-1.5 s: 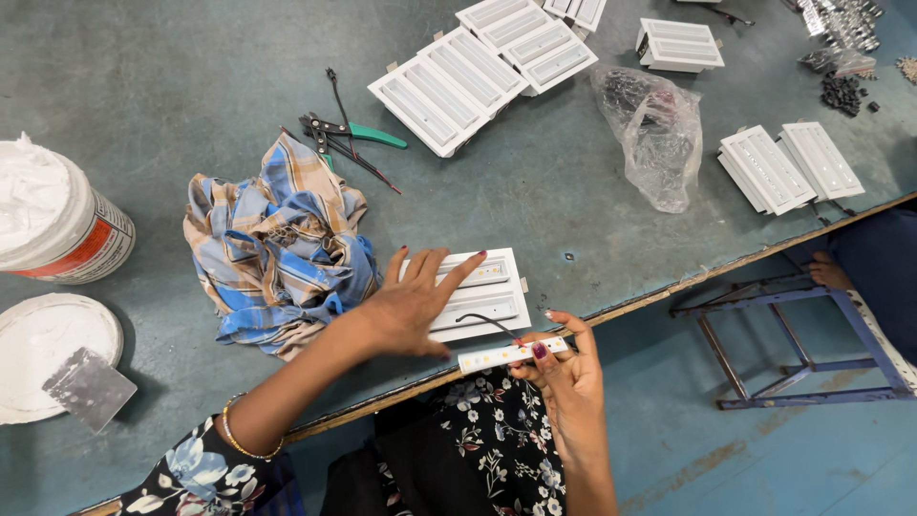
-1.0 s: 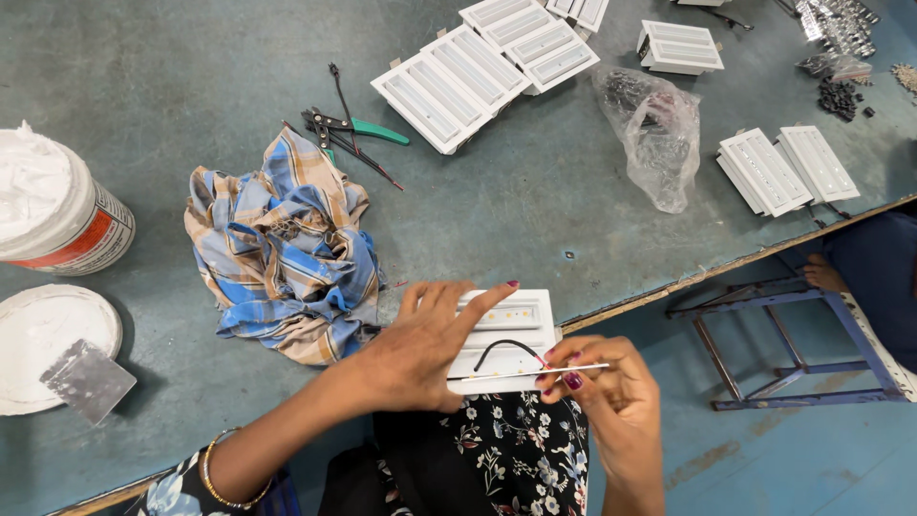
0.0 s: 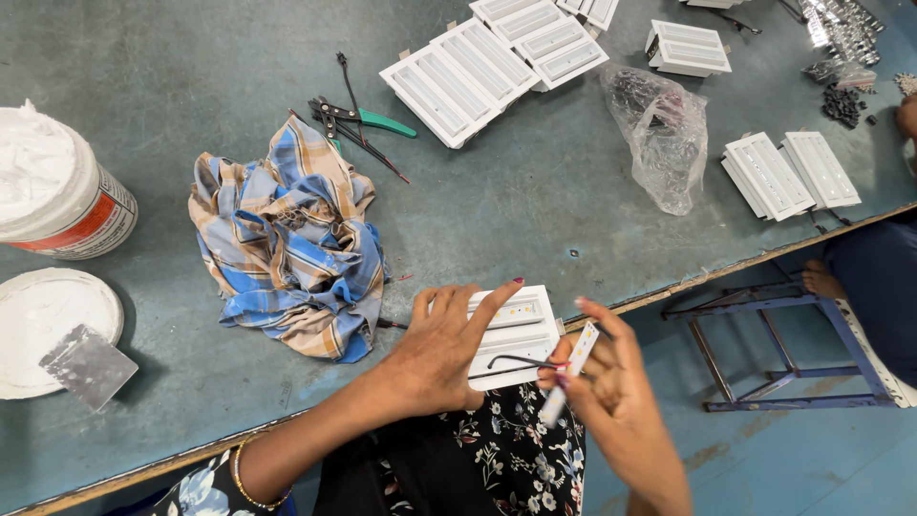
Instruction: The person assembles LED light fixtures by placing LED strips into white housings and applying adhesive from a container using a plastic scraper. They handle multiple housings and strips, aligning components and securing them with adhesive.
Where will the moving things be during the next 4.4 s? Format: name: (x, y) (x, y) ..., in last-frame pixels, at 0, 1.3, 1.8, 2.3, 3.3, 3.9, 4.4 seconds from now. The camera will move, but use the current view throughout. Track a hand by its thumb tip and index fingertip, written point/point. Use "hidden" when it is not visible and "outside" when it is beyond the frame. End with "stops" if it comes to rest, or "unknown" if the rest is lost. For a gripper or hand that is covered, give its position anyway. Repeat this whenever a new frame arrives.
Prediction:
white light fixture housing: (499, 340) (514, 364) (503, 344) (492, 332) (495, 332) (502, 387) (492, 326)
white LED strip: (569, 373) (555, 385) (542, 339) (514, 326) (531, 327) (519, 413) (492, 321)
left hand: (475, 399)/(513, 280) (479, 427)/(544, 304) (472, 406)/(523, 284) (463, 387)/(500, 281) (484, 383)/(490, 276) (483, 444)/(498, 334) (464, 369)/(471, 274)
right hand: (561, 381)/(582, 305) (525, 405)/(517, 378) (555, 356)/(544, 344) (515, 326)/(494, 318) (513, 358)/(513, 351) (515, 430)/(498, 418) (499, 334)/(485, 317)

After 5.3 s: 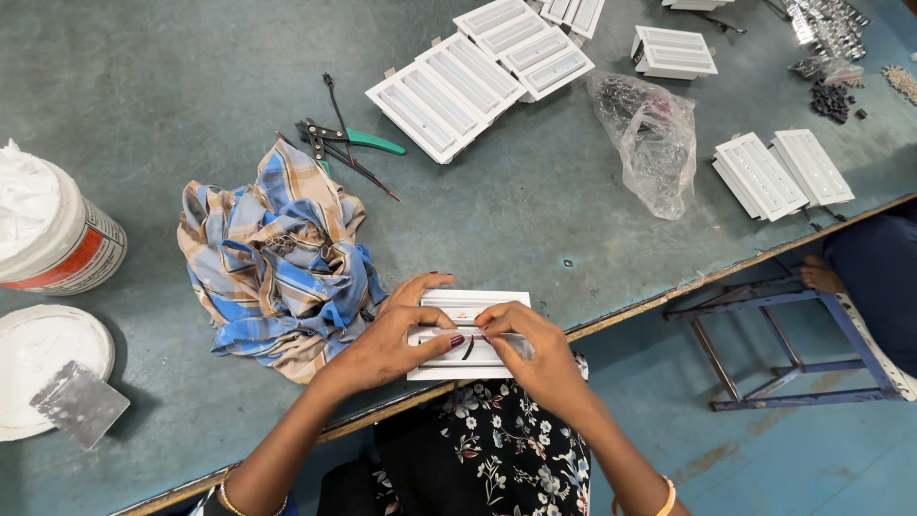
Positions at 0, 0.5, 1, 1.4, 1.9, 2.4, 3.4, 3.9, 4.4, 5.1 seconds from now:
white light fixture housing: (468, 334) (463, 327) (479, 316) (476, 314) (472, 311) (444, 344) (435, 357) (434, 358) (474, 322) (467, 321)
white LED strip: (470, 333) (459, 325) (460, 315) (468, 308) (474, 310) hidden hidden hidden (467, 316) (479, 333)
clear plastic scraper: (80, 404) (80, 404) (80, 404) (80, 404) outside outside outside outside (145, 169) (519, 333)
left hand: (455, 347)/(452, 339) (447, 339)/(452, 321) (460, 329)/(464, 310) (468, 321)/(471, 298) (470, 318)/(470, 296) (460, 324)/(466, 289) (463, 323)/(457, 271) (461, 328)/(450, 268) (464, 328)/(468, 309) (464, 360)/(466, 336)
right hand: (492, 342)/(493, 337) (484, 336)/(484, 334) (479, 300)/(470, 292) (154, 415)/(76, 392) (49, 406)/outside outside outside outside (176, 162)/(173, 131) (556, 377)/(532, 347)

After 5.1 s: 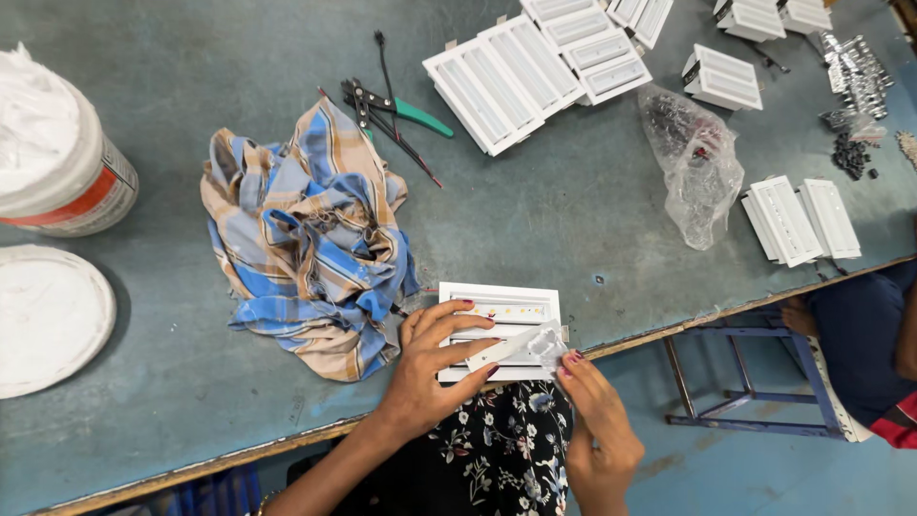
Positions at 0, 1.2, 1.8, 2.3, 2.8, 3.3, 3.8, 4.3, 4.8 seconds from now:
clear plastic scraper: (552, 351) (546, 348) (546, 349) (542, 346) (543, 345) (558, 339) (561, 352) (557, 346) (530, 377)
left hand: (491, 372)/(496, 346) (499, 379)/(501, 348) (502, 378)/(501, 347) (503, 378)/(501, 349) (505, 380)/(501, 352) stops
right hand: (583, 402)/(567, 370) (591, 393)/(562, 364) (597, 396)/(565, 365) (594, 388)/(561, 361) (591, 383)/(560, 357) (608, 375)/(575, 347) (611, 392)/(579, 363) (609, 388)/(576, 358) (575, 412)/(548, 391)

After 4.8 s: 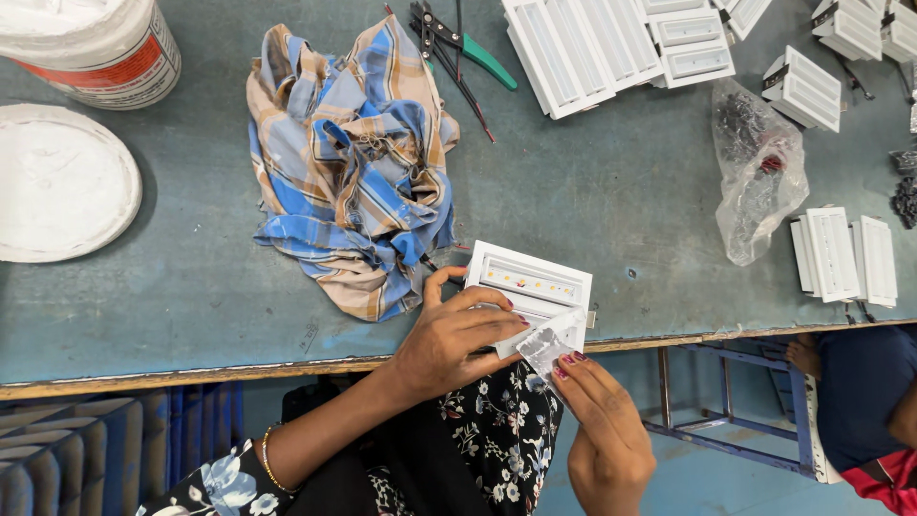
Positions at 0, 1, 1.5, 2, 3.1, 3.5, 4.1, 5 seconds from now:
clear plastic scraper: (547, 354) (566, 364) (541, 347) (528, 355) (541, 349) (549, 361) (550, 359) (556, 341)
left hand: (519, 359)/(522, 330) (491, 355)/(495, 327) (490, 328)/(501, 321) (493, 333)/(504, 327) stops
right hand: (586, 398)/(564, 372) (589, 409)/(585, 382) (568, 401)/(559, 366) (549, 411)/(538, 368) (576, 399)/(559, 362) (585, 408)/(568, 371) (586, 404)/(570, 370) (592, 388)/(576, 356)

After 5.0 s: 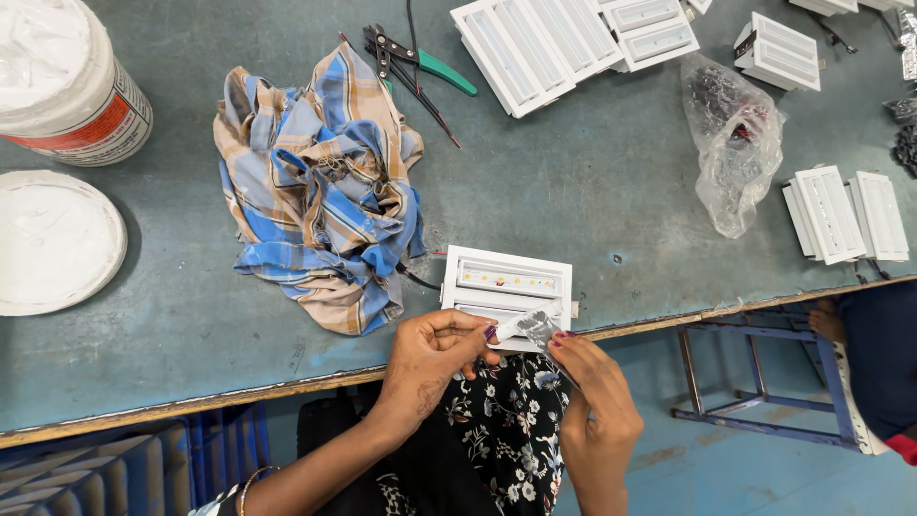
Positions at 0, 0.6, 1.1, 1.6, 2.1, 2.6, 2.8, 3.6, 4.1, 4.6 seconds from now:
clear plastic scraper: (542, 333) (562, 319) (555, 323) (555, 324) (555, 342) (542, 334) (537, 339) (544, 349) (541, 352) (507, 363)
left hand: (485, 334)/(493, 330) (482, 333)/(491, 329) (501, 357)/(502, 312) (513, 339)/(514, 308) (503, 348)/(505, 318) stops
right hand: (582, 375)/(561, 345) (599, 358)/(580, 330) (592, 366)/(573, 331) (591, 368)/(571, 336) (594, 389)/(575, 355) (585, 376)/(563, 345) (577, 389)/(554, 355) (584, 394)/(565, 359) (582, 396)/(561, 362) (551, 408)/(523, 376)

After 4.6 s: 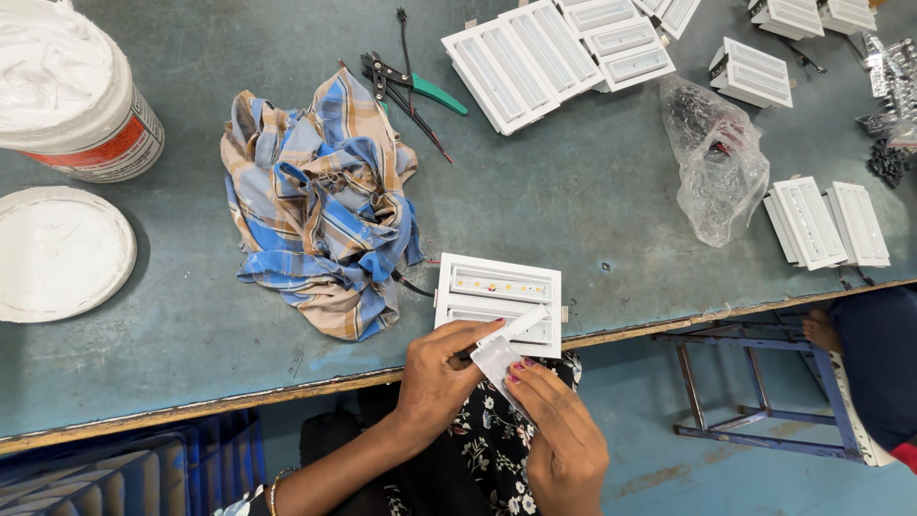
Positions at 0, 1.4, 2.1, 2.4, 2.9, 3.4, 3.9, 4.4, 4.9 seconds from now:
white LED strip: (513, 328) (510, 308) (482, 322) (494, 323) (492, 325) (496, 323) stops
clear plastic scraper: (500, 364) (141, 304) stops
left hand: (494, 355)/(501, 320) (499, 324)/(502, 302) (476, 334)/(482, 317) (478, 343)/(484, 315) (473, 343)/(477, 317) (448, 336)/(454, 303) (445, 344)/(443, 317) (446, 325)/(442, 314) (445, 321)/(445, 294)
right hand: (544, 408)/(516, 376) (154, 342)/(159, 265) (490, 344)/(485, 323) (551, 326)/(543, 302) (543, 334)/(535, 318) (548, 340)/(537, 331) (551, 322)/(537, 327) (542, 321)/(534, 332) (540, 323)/(532, 333)

